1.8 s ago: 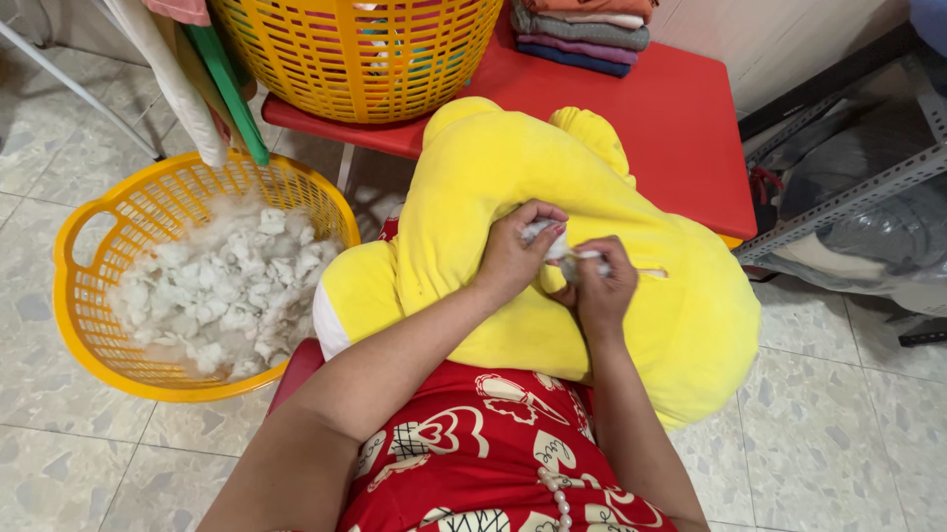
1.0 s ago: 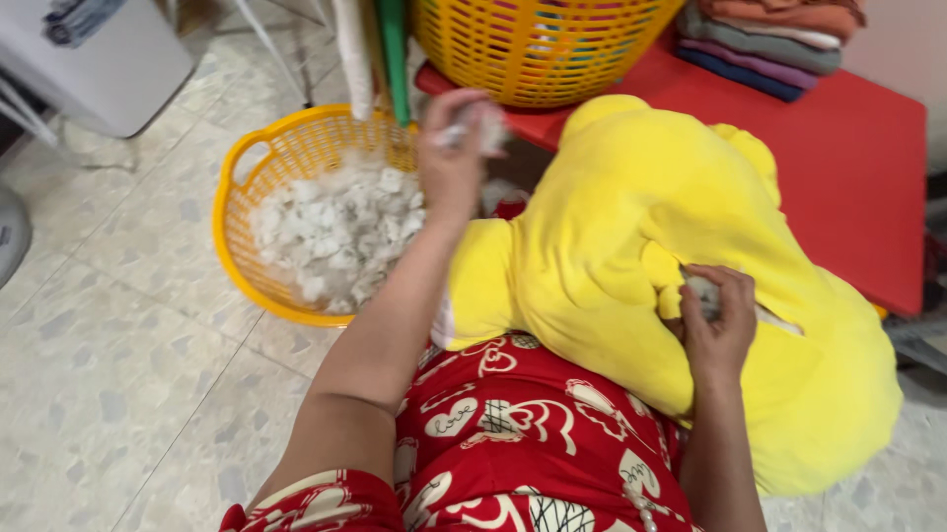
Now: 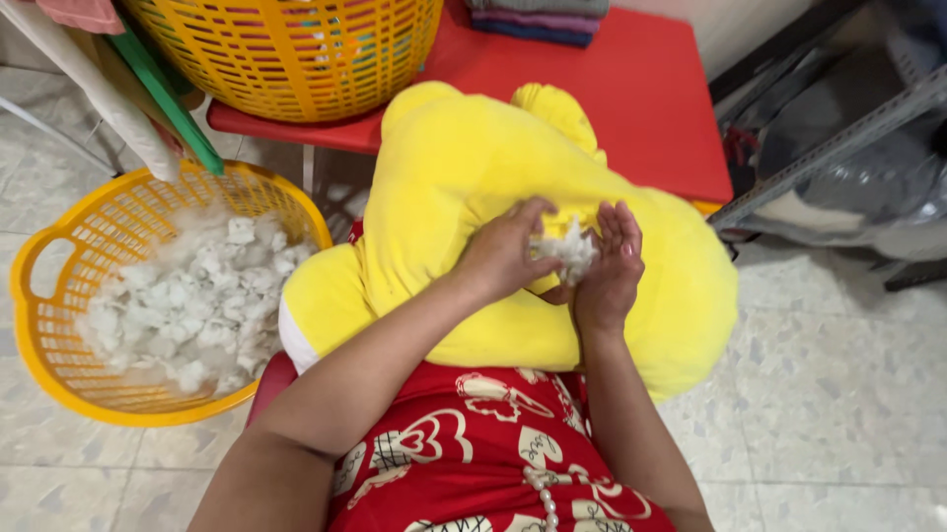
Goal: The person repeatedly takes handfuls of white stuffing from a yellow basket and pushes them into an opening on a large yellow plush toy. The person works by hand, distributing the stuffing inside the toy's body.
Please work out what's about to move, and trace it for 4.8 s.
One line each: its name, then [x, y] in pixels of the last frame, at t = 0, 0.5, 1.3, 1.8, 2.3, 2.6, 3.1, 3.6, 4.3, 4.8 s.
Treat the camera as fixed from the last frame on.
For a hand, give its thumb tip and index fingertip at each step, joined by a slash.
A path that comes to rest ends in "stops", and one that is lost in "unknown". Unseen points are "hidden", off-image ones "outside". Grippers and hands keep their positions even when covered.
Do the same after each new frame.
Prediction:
white stuffing clump: [570, 251] [567, 236] [218, 215] hidden hidden hidden hidden hidden hidden hidden
white stuffing clump: hidden hidden hidden hidden [554, 241] [551, 250] [581, 256] [559, 249] [585, 243] [535, 252]
white stuffing tuft: hidden hidden hidden hidden hidden hidden hidden hidden [519, 232] [415, 176]
left hand: [556, 268]/[549, 215] [565, 234]/[565, 226] [222, 215]/[209, 213] [474, 235]/[476, 197] [541, 261]/[554, 225] [523, 286]/[530, 246] [525, 279]/[520, 194] [526, 278]/[529, 192] [534, 241]/[533, 231] [426, 192]/[411, 153]
right hand: [629, 247]/[620, 207] [615, 251]/[610, 199] [556, 251]/[564, 209] [548, 261]/[562, 251] [566, 285]/[563, 266] [540, 284]/[557, 230] [553, 258]/[559, 234] [537, 250]/[542, 234] [569, 238]/[574, 221] [516, 236]/[511, 228]

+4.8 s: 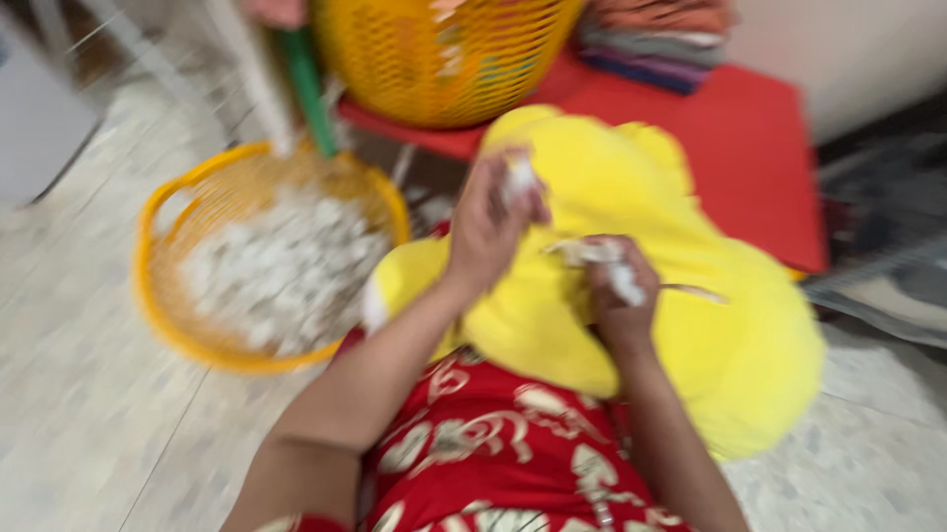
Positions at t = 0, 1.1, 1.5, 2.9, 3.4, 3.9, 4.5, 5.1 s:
white stuffing clump: [616, 272] [618, 260] [614, 263] [338, 213] hidden hidden hidden hidden
left hand: [525, 196]/[520, 159] [597, 246]/[605, 196] [579, 244]/[586, 230] [356, 209]/[342, 194] [366, 179]/[351, 159] [632, 277]/[631, 256] [608, 286]/[600, 250] [617, 284]/[611, 231]
right hand: [598, 254]/[595, 246] [587, 259]/[607, 223] [636, 248]/[612, 212] [677, 240]/[636, 225] [658, 248]/[630, 243] [622, 270]/[615, 263] [605, 278]/[617, 227] [627, 261]/[639, 228]

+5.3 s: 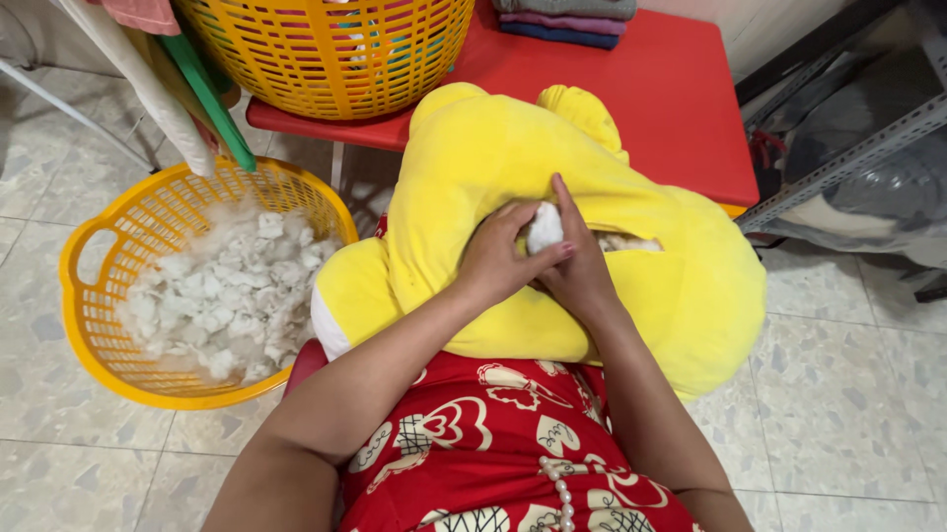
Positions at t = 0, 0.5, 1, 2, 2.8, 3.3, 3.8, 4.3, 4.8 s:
white stuffing clump: [545, 228] [538, 229] [547, 221] [574, 241] [591, 241] [586, 236] [579, 241] [560, 245] [599, 237]
white stuffing tuft: hidden hidden hidden hidden hidden hidden hidden [528, 240] [509, 214]
left hand: [569, 252]/[549, 212] [532, 235]/[539, 211] [524, 225]/[529, 206] [506, 211]/[500, 195] [288, 210]/[212, 204] [578, 244]/[576, 198] [562, 249]/[565, 205] [546, 249]/[539, 236] [501, 222]/[495, 214]
right hand: [525, 258]/[560, 179] [533, 249]/[547, 218] [547, 252]/[575, 207] [566, 235]/[577, 230] [581, 231]/[597, 224] [584, 236]/[594, 215] [567, 238]/[575, 223] [555, 245]/[561, 227] [598, 233]/[605, 235]

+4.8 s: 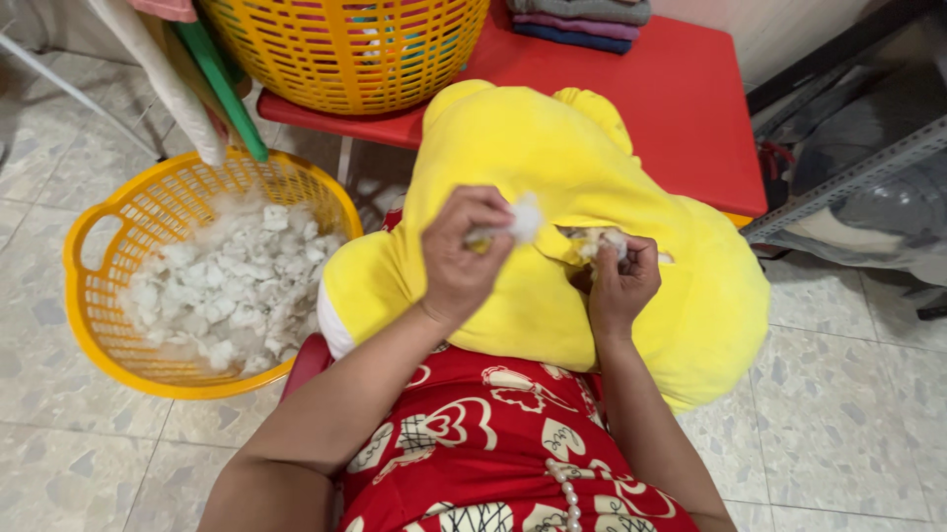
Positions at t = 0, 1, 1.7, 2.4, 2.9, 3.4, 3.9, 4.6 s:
white stuffing clump: [608, 245] [596, 249] [543, 234] [548, 237] [580, 231] [586, 242] [575, 262] [536, 237]
white stuffing tuft: hidden hidden hidden [533, 228] [375, 145] hidden hidden hidden
left hand: [510, 229]/[503, 220] [589, 254]/[591, 206] [545, 235]/[549, 222] [544, 240]/[548, 207] [372, 155]/[362, 141] [354, 186]/[333, 154] [565, 266]/[568, 250] [527, 240]/[530, 221]
right hand: [607, 241]/[614, 243] [586, 253]/[637, 227] [558, 247]/[570, 232] [567, 242]/[570, 237] [595, 243]/[596, 243] [591, 252]/[607, 242] [573, 266]/[595, 248] [668, 265]/[698, 242]

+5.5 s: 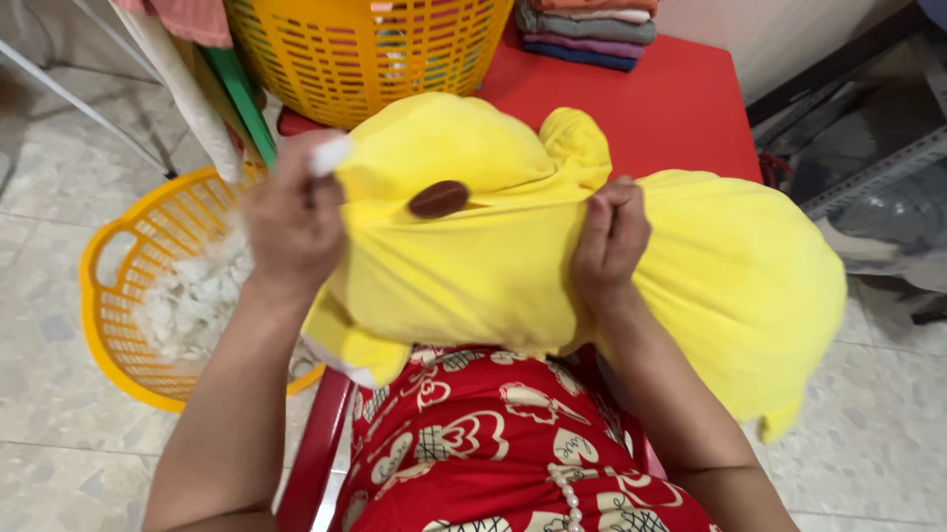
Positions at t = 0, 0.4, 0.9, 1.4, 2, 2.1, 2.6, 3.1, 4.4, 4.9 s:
white stuffing clump: [329, 154] [416, 219] [417, 233] [221, 172] hidden hidden hidden hidden hidden hidden
white stuffing tuft: hidden hidden hidden hidden hidden hidden hidden [522, 216] [497, 202] [478, 197]
left hand: [321, 176]/[329, 146] [404, 230]/[408, 212] [405, 242]/[414, 223] [247, 191]/[252, 179] [316, 182]/[295, 152] [441, 179]/[438, 148] [516, 264]/[503, 188] [523, 252]/[516, 188] [493, 209]/[489, 196] [471, 203]/[468, 192]
right hand: [597, 199]/[596, 209] [520, 266]/[527, 262] [518, 263]/[519, 196] [490, 268]/[507, 221] [525, 258]/[525, 214] [527, 256]/[528, 209] [524, 259]/[545, 196] [538, 220]/[539, 198] [548, 218]/[547, 201] [530, 220]/[535, 211]

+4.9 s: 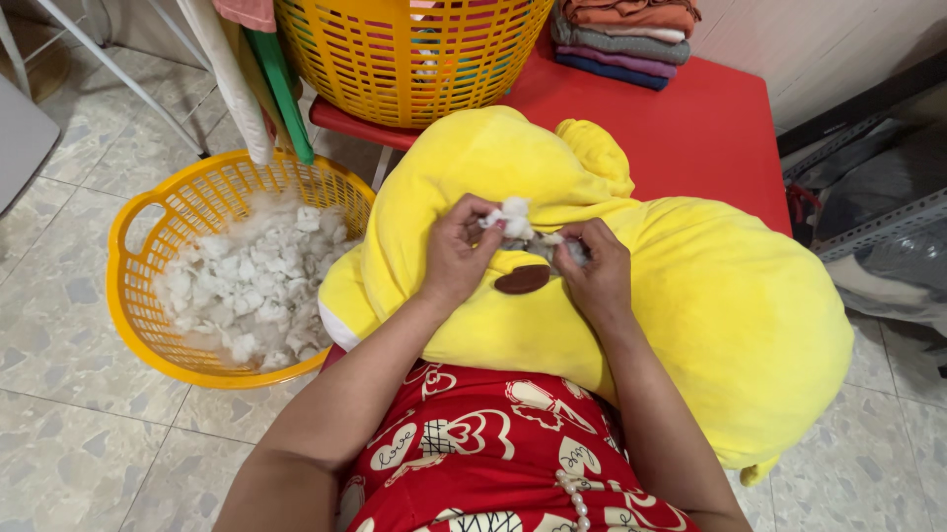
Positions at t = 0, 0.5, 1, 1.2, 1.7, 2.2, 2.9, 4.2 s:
white stuffing tuft: [511, 219] [280, 194] hidden hidden hidden hidden hidden hidden
white stuffing clump: [571, 250] [564, 251] [593, 239] [582, 247] [568, 243] [582, 241] [566, 248] [545, 239]
left hand: [504, 223]/[501, 213] [281, 198]/[271, 191] [543, 236]/[545, 200] [577, 286]/[576, 224] [553, 251]/[549, 239] [551, 246]/[548, 238] [547, 248]/[550, 234] [566, 252]/[569, 229]
right hand: [557, 247]/[562, 238] [552, 250]/[557, 238] [593, 236]/[598, 228] [599, 237]/[605, 226] [569, 261]/[579, 228] [614, 236]/[624, 233] [569, 251]/[570, 239] [553, 275]/[595, 200]

